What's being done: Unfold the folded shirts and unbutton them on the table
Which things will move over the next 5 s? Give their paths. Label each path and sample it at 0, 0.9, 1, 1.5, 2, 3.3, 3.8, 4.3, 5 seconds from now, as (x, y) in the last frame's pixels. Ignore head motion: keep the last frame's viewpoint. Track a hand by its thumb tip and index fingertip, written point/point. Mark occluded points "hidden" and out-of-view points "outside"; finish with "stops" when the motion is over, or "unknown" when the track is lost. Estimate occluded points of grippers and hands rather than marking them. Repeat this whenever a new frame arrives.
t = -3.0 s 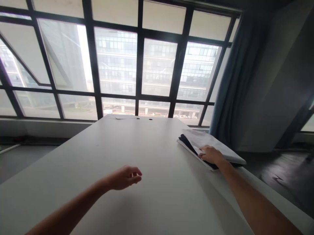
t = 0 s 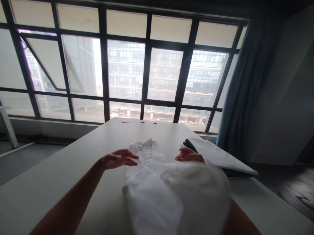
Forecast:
white long-sleeved shirt: (152, 184) (149, 194) (149, 187) (145, 191) (144, 185) (147, 192) (148, 197) stops
left hand: (125, 157)/(133, 156) (132, 169)/(127, 171) (116, 163)/(111, 166) (140, 183)/(140, 180) (78, 131)/(72, 127) (148, 170)/(148, 171) (147, 170)/(148, 171) (146, 171)/(148, 172) (149, 171)/(148, 171)
right hand: (183, 153)/(179, 152) (165, 170)/(164, 172) (175, 165)/(174, 167) (152, 194)/(150, 185) (199, 142)/(206, 139) (151, 167)/(151, 171) (152, 170)/(151, 172) (150, 172)/(151, 175) (152, 169)/(153, 173)

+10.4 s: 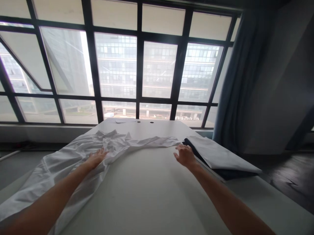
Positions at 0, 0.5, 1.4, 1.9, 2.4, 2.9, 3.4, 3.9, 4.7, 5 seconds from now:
white long-sleeved shirt: (76, 166) (70, 176) stops
white shirt with chest pocket: (221, 155) (230, 152) (151, 173) (154, 207) (154, 207) (152, 212) (156, 203) (149, 209) (157, 220) (154, 218)
left hand: (114, 158)/(111, 151) (138, 168)/(139, 165) (132, 161)/(133, 155) (136, 176)/(140, 176) (139, 178)/(127, 189) (141, 204)/(146, 198) unknown
right hand: (176, 152)/(176, 148) (211, 140)/(209, 140) (166, 160)/(166, 158) (170, 164)/(168, 165) (154, 186)/(152, 184) (152, 201)/(154, 195) (200, 144)/(202, 141) (171, 198)/(160, 180) (156, 166)/(165, 174) (153, 166)/(156, 168)

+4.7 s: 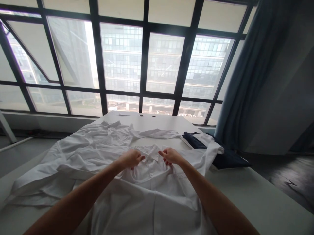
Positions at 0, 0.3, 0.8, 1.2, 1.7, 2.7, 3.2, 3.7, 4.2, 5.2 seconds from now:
left hand: (145, 157)/(139, 165) (140, 154)/(136, 153) (141, 148)/(137, 156) (148, 151)/(144, 156) (142, 150)/(141, 146) (140, 144)/(140, 152) (147, 166)/(148, 166) (150, 170)/(149, 166) (151, 157)/(151, 160) (151, 157)/(152, 159)
right hand: (156, 152)/(163, 160) (153, 152)/(156, 154) (158, 160)/(156, 156) (150, 161)/(154, 160) (168, 153)/(166, 149) (164, 144)/(163, 153) (146, 169)/(156, 171) (151, 168)/(156, 173) (155, 156)/(156, 161) (156, 157)/(156, 161)

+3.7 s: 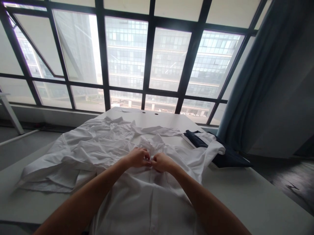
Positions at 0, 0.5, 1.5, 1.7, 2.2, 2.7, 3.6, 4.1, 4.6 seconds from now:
white shirt with chest pocket: (152, 188) (153, 184) (153, 184) (153, 183) (153, 183) (154, 187) (155, 190) (155, 185) (156, 180)
left hand: (151, 165)/(149, 162) (152, 153)/(152, 155) (152, 153)/(153, 155) (152, 152)/(153, 153) (145, 145)/(145, 148) (157, 156)/(151, 158) (157, 167)/(157, 168) (140, 148)/(137, 148) (125, 145)/(125, 144)
right hand: (151, 163)/(156, 168) (155, 151)/(156, 157) (157, 153)/(157, 157) (156, 152)/(157, 155) (152, 154)/(161, 161) (159, 170)/(162, 174) (161, 167)/(163, 170) (168, 159)/(171, 161) unknown

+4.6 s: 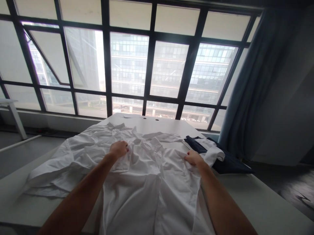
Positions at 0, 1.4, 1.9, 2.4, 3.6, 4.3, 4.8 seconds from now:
white shirt with chest pocket: (157, 187) (143, 161) (100, 134) (108, 147) (103, 149) (96, 154) (96, 154)
navy blue shirt: (228, 164) (228, 164) (228, 164) (228, 164) (216, 146) (161, 165) (155, 161)

